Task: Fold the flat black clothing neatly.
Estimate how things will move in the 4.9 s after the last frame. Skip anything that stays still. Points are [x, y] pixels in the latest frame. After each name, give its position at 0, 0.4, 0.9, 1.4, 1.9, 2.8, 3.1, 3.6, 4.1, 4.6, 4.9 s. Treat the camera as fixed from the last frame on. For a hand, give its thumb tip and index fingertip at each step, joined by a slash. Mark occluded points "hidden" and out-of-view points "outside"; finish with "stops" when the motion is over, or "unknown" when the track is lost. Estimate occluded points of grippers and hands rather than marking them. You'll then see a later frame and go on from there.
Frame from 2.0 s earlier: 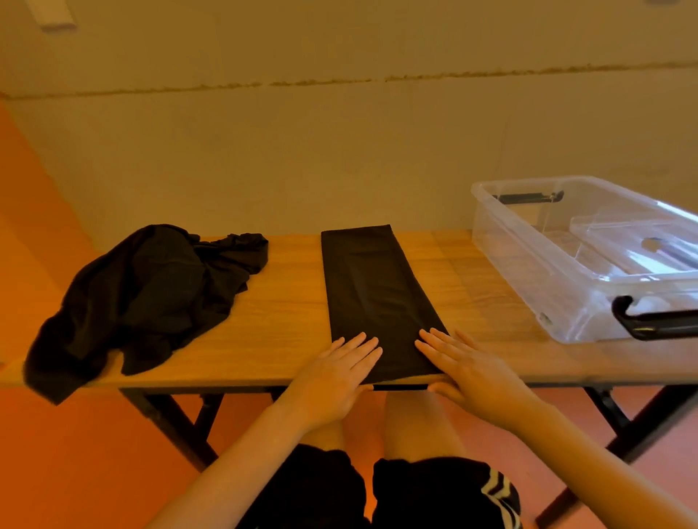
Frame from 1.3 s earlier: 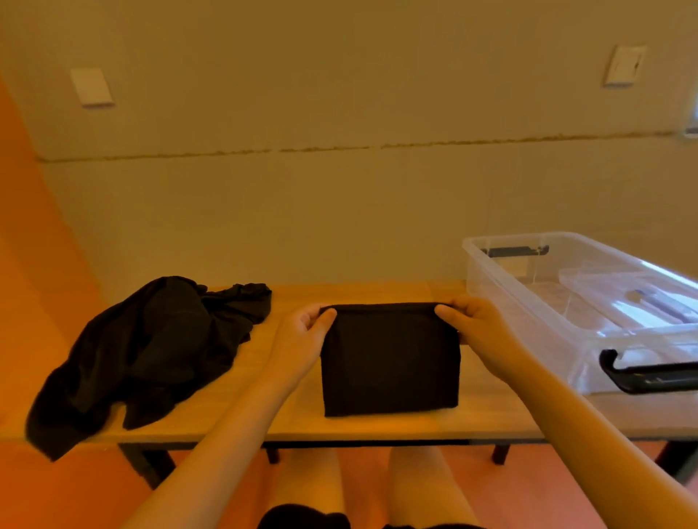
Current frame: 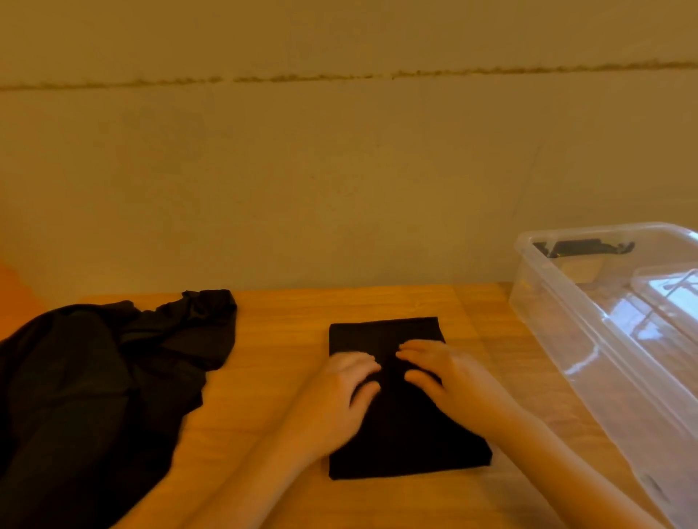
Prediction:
black folded garment: [399, 399] [399, 399] [398, 390] [393, 355] [396, 355] [387, 355] [398, 357] [493, 337] [496, 323] [500, 318] [475, 286]
left hand: [379, 369]/[384, 346] [396, 494]/[400, 416] [353, 427]/[364, 417] [330, 311]/[322, 306] [343, 328]/[336, 325] [383, 353]/[375, 319] [374, 333]/[348, 304] [383, 343]/[370, 311] [383, 341]/[371, 309] [383, 342]/[370, 311] [345, 374]/[332, 325]
right hand: [399, 368]/[388, 341] [450, 499]/[413, 411] [463, 411]/[448, 398] [444, 325]/[447, 306] [436, 327]/[444, 318] [392, 363]/[385, 326] [395, 369]/[404, 330] [465, 341]/[470, 309] [447, 340]/[459, 304] [449, 338]/[461, 303] [370, 340]/[381, 299]

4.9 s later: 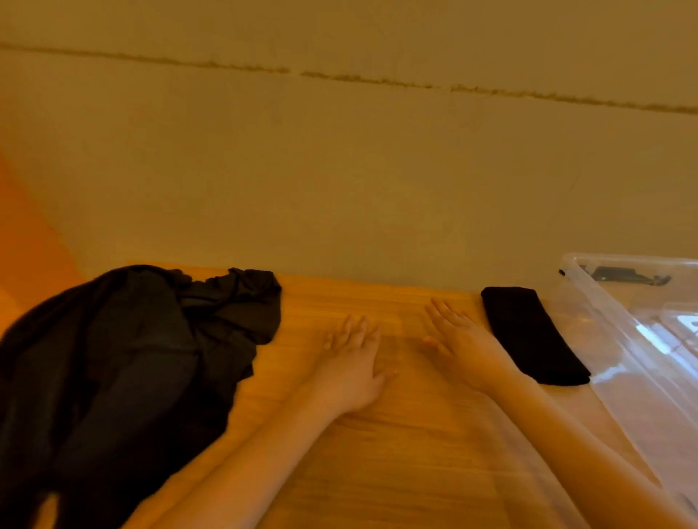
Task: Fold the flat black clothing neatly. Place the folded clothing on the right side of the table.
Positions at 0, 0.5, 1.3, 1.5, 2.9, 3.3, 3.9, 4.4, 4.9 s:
black T-shirt: [115, 371] [115, 371] [158, 317] [198, 257] [452, 186] [427, 183] [402, 220] [428, 192] [442, 196]
left hand: [391, 364]/[378, 317] [115, 369]/[91, 336] [153, 188]/[170, 192] [155, 134]/[178, 165] outside/[529, 21] outside [332, 106]/[328, 108] outside/[479, 6] outside/[470, 16]
right hand: [426, 333]/[426, 299] [148, 340]/[174, 304] [197, 117]/[189, 141] [328, 1]/[309, 25] outside/[519, 24] [506, 46]/[497, 54] [555, 57]/[550, 65] [542, 28]/[513, 71] [503, 38]/[516, 54]

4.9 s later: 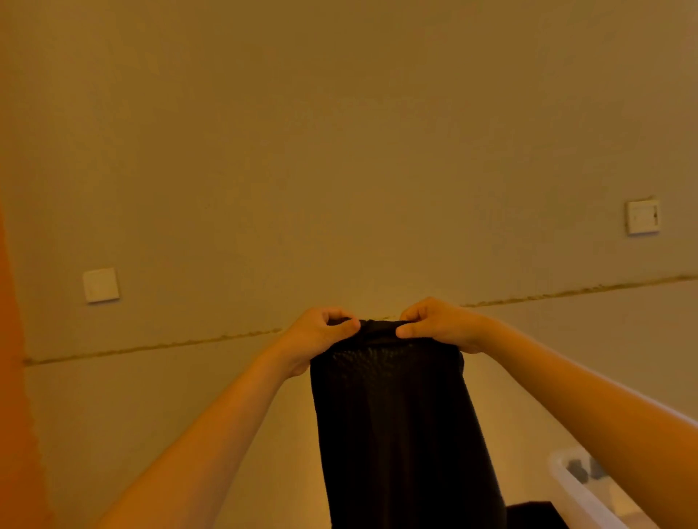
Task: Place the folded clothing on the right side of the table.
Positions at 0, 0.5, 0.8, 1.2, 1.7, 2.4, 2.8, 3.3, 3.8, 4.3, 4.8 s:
black T-shirt: [401, 431] [401, 427] [385, 437] [375, 418] [369, 376] [363, 371] [374, 400] [372, 398] [375, 396] [364, 358] [371, 341]
left hand: [367, 317]/[366, 330] [292, 287]/[310, 299] [294, 315]/[299, 327] [258, 297]/[259, 297] [221, 261]/[229, 256] [198, 255]/[218, 253] [227, 313]/[240, 305] [214, 294]/[226, 295] [216, 307]/[229, 301] [205, 237]/[204, 240] [200, 217]/[205, 221]
right hand: [392, 331]/[402, 342] [415, 354]/[413, 352] [453, 354]/[464, 358] [477, 336]/[487, 349] [482, 245]/[479, 263] [482, 227]/[473, 227] [516, 299]/[485, 293] [501, 274]/[504, 283] [504, 263]/[499, 263] [502, 203]/[498, 205] [515, 176]/[511, 178]

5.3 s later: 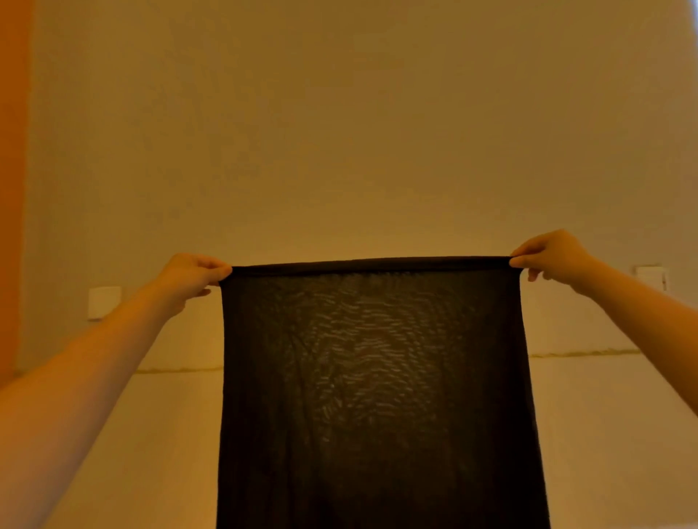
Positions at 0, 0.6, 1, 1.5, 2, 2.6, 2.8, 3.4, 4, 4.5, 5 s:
black T-shirt: [377, 395] [367, 362] [367, 391] outside hidden hidden hidden outside outside stops
left hand: [231, 269]/[232, 272] [241, 249]/[245, 252] [201, 293]/[211, 298] [135, 471]/[148, 486] outside outside outside outside outside outside outside
right hand: [512, 261]/[508, 260] [483, 244]/[482, 246] [520, 272]/[514, 277] [635, 443]/[632, 453] unknown

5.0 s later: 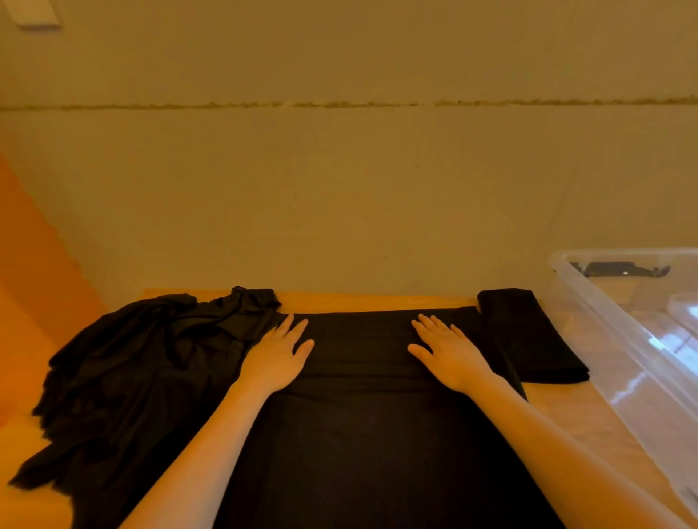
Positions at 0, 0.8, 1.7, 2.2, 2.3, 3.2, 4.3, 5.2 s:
black T-shirt: [376, 420] [376, 420] [376, 420] [376, 420] [376, 420] [392, 441] [392, 445] [414, 415]
left hand: [313, 338]/[307, 314] [307, 318]/[304, 296] [308, 344]/[302, 320] [323, 404]/[319, 366] [311, 421]/[308, 377] [205, 514]/[194, 501] [199, 527]/[192, 505] [173, 315]/[180, 310]
right hand: [408, 342]/[412, 315] [431, 341]/[435, 314] [434, 338]/[441, 312] [457, 410]/[458, 368] [479, 429]/[480, 381] [595, 503]/[593, 518] outside/[601, 507] [682, 348]/[663, 340]

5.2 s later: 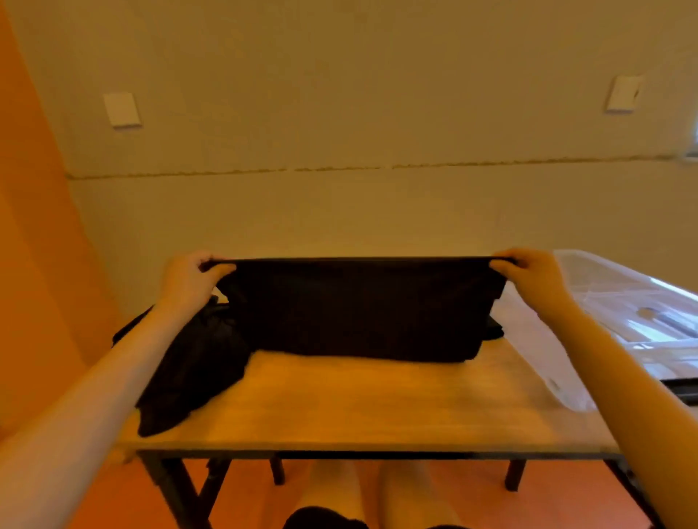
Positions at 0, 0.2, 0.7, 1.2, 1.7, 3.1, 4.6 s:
black T-shirt: [362, 308] [361, 275] [354, 256] [370, 241] [360, 291] [362, 385] [362, 385]
left hand: [232, 263]/[235, 261] [219, 183]/[221, 178] [205, 165]/[214, 171] [181, 112]/[190, 116] [227, 197]/[233, 204] [332, 340]/[327, 317] [271, 469]/[293, 415]
right hand: [491, 262]/[483, 260] [494, 181]/[487, 178] [498, 153]/[494, 151] [545, 110]/[542, 110] [485, 202]/[480, 204] [386, 337]/[395, 317] [452, 448]/[434, 401]

